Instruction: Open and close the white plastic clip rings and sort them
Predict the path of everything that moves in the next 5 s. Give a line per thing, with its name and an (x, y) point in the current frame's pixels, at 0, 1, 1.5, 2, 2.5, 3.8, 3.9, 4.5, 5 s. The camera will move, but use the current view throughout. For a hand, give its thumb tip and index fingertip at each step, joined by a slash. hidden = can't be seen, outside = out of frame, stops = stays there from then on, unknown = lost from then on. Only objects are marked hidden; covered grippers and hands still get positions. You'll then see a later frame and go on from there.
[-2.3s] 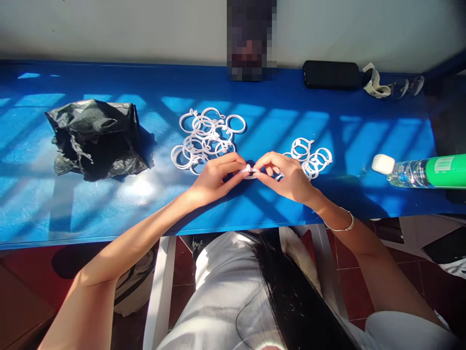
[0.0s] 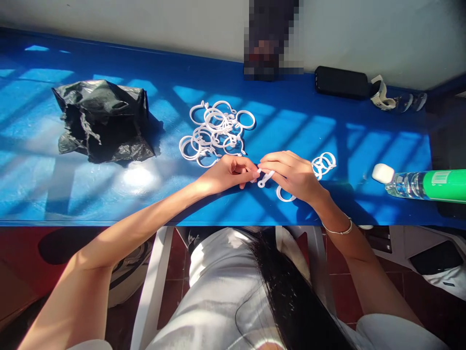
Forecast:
white plastic clip ring: (261, 171) (262, 180) (258, 168) (224, 124) hidden hidden hidden hidden hidden
white plastic clip ring: (267, 178) (277, 190) (283, 180) (276, 157) (270, 163) (261, 182) (260, 176) (224, 128) hidden
white plastic clip ring: (294, 163) (294, 163) (294, 163) (294, 163) hidden hidden hidden (285, 170) (262, 178)
left hand: (269, 176)/(258, 179) (274, 178)/(235, 186) (261, 162)/(229, 177) (230, 140)/(232, 140) (262, 183)/(261, 171) (267, 186)/(239, 185) (263, 175)/(241, 181) (229, 143)/(234, 135) (264, 182)/(259, 180)
right hand: (268, 168)/(256, 170) (268, 172)/(274, 187) (277, 159)/(275, 179) (277, 149)/(274, 154) (274, 157)/(270, 165) (278, 176)/(289, 187) (276, 173)/(276, 181) (285, 161)/(292, 166) (261, 177)/(259, 180)

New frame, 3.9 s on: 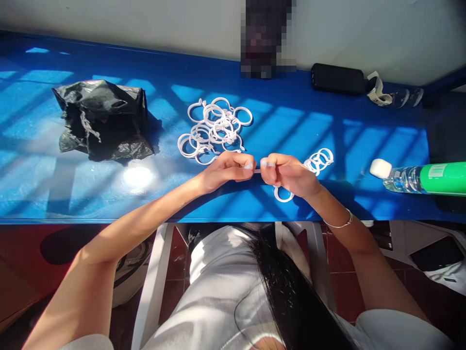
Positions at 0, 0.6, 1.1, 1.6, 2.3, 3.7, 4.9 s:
white plastic clip ring: (257, 171) (221, 125) hidden hidden hidden hidden hidden
white plastic clip ring: hidden (283, 166) (260, 173) (263, 184) (223, 123) hidden hidden
white plastic clip ring: (284, 193) (284, 193) (284, 193) (284, 193) (284, 193) (260, 175) hidden
left hand: (259, 169)/(239, 176) (227, 140)/(232, 132) (261, 178)/(257, 176) (271, 187)/(243, 195) (226, 133)/(223, 138) (270, 173)/(254, 181) (257, 177)/(249, 168)
right hand: (273, 167)/(273, 176) (283, 158)/(290, 163) (258, 172)/(257, 175) (272, 191)/(265, 185) (278, 184)/(281, 178) (264, 170)/(272, 180) (258, 168)/(259, 172)

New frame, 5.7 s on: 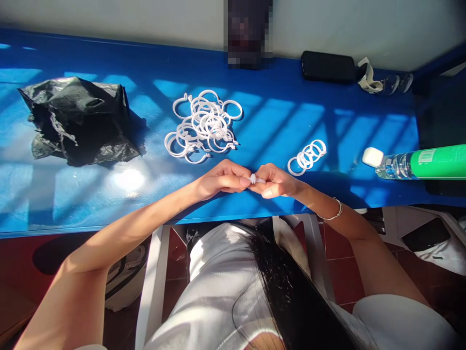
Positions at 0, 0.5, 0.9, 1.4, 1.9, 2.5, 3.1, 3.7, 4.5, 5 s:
white plastic clip ring: (256, 180) (229, 143) (206, 117) hidden hidden hidden hidden hidden hidden hidden
white plastic clip ring: hidden hidden (317, 148) (287, 146) (251, 161) (251, 164) (253, 178) (214, 128) hidden hidden
white plastic clip ring: hidden hidden hidden hidden (255, 182) (255, 182) (255, 182) (257, 183) (249, 167) (252, 176)
left hand: (258, 182)/(233, 190) (234, 145)/(223, 158) (211, 128)/(211, 125) (216, 134)/(217, 126) (251, 166)/(249, 160) (254, 173)/(252, 174) (252, 170)/(220, 183) (223, 138)/(215, 146) (253, 171)/(249, 180) (252, 176)/(238, 189)
right hand: (260, 200)/(275, 188) (278, 143)/(271, 136) (317, 148)/(320, 139) (286, 138)/(288, 143) (252, 158)/(248, 157) (254, 164)/(258, 172) (257, 177)/(262, 184) (251, 180)/(248, 178) (249, 168)/(252, 168) (254, 170)/(261, 181)

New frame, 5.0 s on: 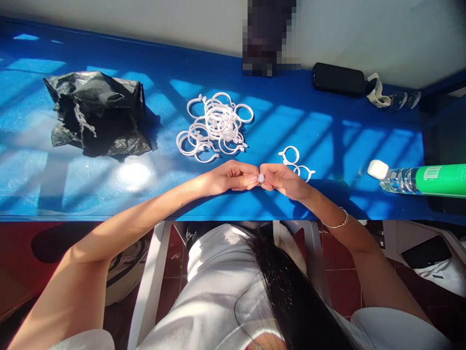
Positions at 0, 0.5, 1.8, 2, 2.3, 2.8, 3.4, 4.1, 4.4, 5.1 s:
white plastic clip ring: (291, 155) (291, 155) (257, 164) (258, 168) (257, 181) (258, 172) (221, 121) hidden hidden hidden
white plastic clip ring: (290, 172) (290, 172) (290, 172) (290, 172) (290, 172) (290, 172) (285, 176) (259, 169) (260, 176) (263, 180)
left hand: (263, 179)/(246, 190) (264, 169)/(243, 182) (261, 169)/(257, 172) (265, 170)/(258, 177) (267, 188)/(246, 193) (260, 175)/(242, 181) (223, 133)/(228, 125) (261, 178)/(258, 173) (268, 175)/(258, 183) (270, 177)/(240, 191)
right hand: (264, 173)/(269, 185) (278, 165)/(276, 178) (261, 164)/(263, 166) (259, 169)/(261, 169) (262, 181)/(267, 189) (271, 169)/(266, 174) (281, 170)/(283, 171) (261, 166)/(264, 169) (259, 176)/(263, 175) (268, 190)/(280, 189)

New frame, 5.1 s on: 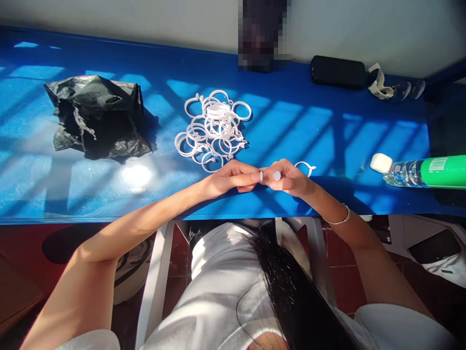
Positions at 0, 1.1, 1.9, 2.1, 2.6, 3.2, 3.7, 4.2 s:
white plastic clip ring: (262, 177) (219, 122) hidden hidden hidden hidden hidden hidden
white plastic clip ring: (303, 170) (277, 165) (264, 177) (264, 180) (261, 158) (253, 156) (228, 151) (228, 151)
left hand: (268, 174)/(239, 188) (226, 136)/(229, 123) (266, 177)/(245, 187) (267, 180)/(235, 185) (252, 169)/(262, 162) (243, 253)/(241, 259) (257, 219)/(257, 227) (257, 221)/(256, 229)
right hand: (267, 186)/(279, 186) (280, 159)/(284, 158) (267, 163)/(275, 183) (265, 168)/(277, 184) (272, 153)/(271, 165) (252, 167)/(247, 151) (249, 169)/(243, 166) (256, 170)/(255, 167)

